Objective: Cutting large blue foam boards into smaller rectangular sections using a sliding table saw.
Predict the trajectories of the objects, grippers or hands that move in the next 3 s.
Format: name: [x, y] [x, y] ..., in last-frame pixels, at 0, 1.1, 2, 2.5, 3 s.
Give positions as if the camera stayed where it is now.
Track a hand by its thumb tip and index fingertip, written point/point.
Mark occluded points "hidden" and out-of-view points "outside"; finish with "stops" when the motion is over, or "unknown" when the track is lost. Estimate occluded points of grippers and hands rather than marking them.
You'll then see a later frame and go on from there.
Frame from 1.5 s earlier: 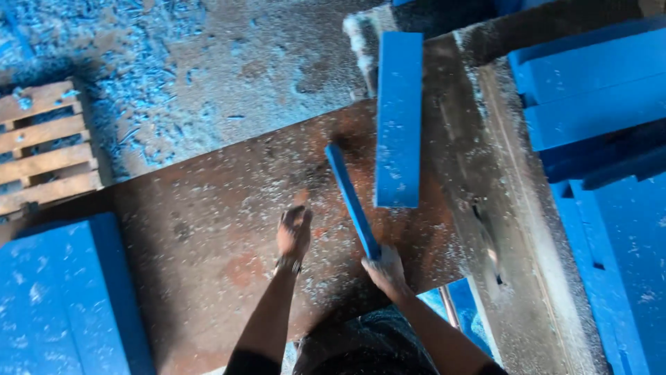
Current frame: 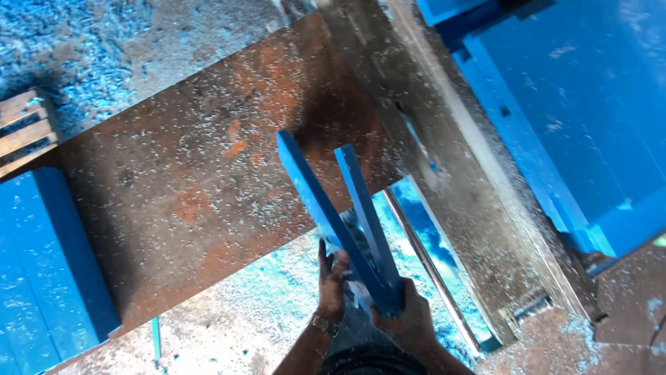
narrow blue push stick: [368, 221] outside [561, 321] [596, 353] outside
rectangular blue foam board: [335, 222] [500, 267] [476, 229] [472, 220] [461, 212]
left hand: [342, 256]/[327, 239] [520, 282]/[489, 261] [501, 256]/[472, 240] [504, 247]/[481, 244] [515, 267]/[500, 230]
right hand: [369, 316]/[392, 286] [576, 357]/[584, 357] outside/[556, 368] unknown

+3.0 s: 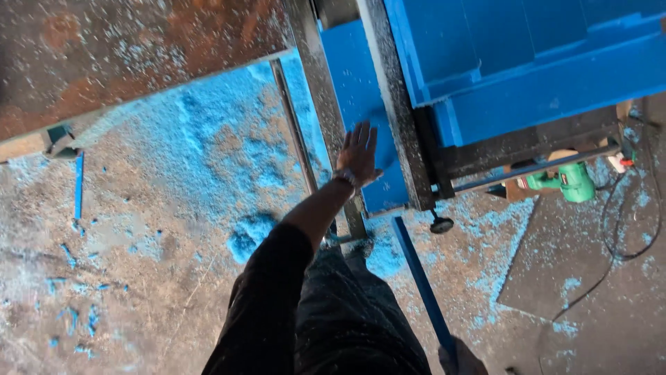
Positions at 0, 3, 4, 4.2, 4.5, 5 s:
narrow blue push stick: [426, 292] [406, 229] [395, 187] [391, 177] [388, 168] [390, 159]
rectangular blue foam board: [363, 117] [355, 75] [344, 31] [341, 24] [339, 17] [334, 8]
left hand: [381, 171]/[373, 126] [364, 150]/[372, 115] [347, 131]/[345, 110] [306, 202]/[302, 192] [282, 288]/[279, 297] [289, 227]/[290, 228]
right hand: [443, 350]/[448, 342] [415, 280]/[423, 281] [404, 234]/[411, 247] [400, 224]/[406, 238] [395, 214]/[404, 224] [397, 205]/[407, 213]

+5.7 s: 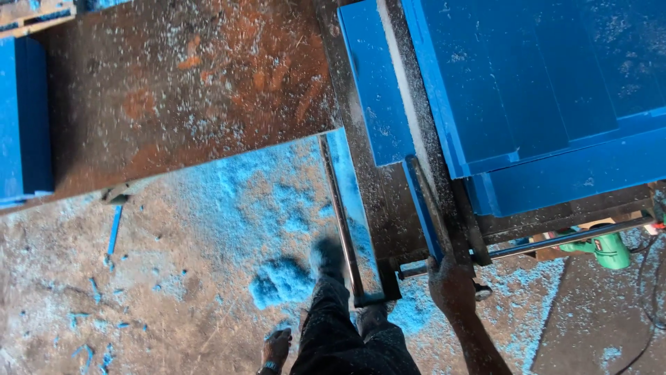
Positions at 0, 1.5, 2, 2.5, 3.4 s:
narrow blue push stick: [424, 217] hidden hidden hidden [314, 61]
rectangular blue foam board: [376, 83] [367, 65] [361, 46] [355, 7] outside
thin blue foam offcut strip: hidden hidden hidden [341, 45] [289, 21]
left hand: [288, 329]/[291, 335] [352, 28]/[354, 7] [352, 11]/outside outside outside

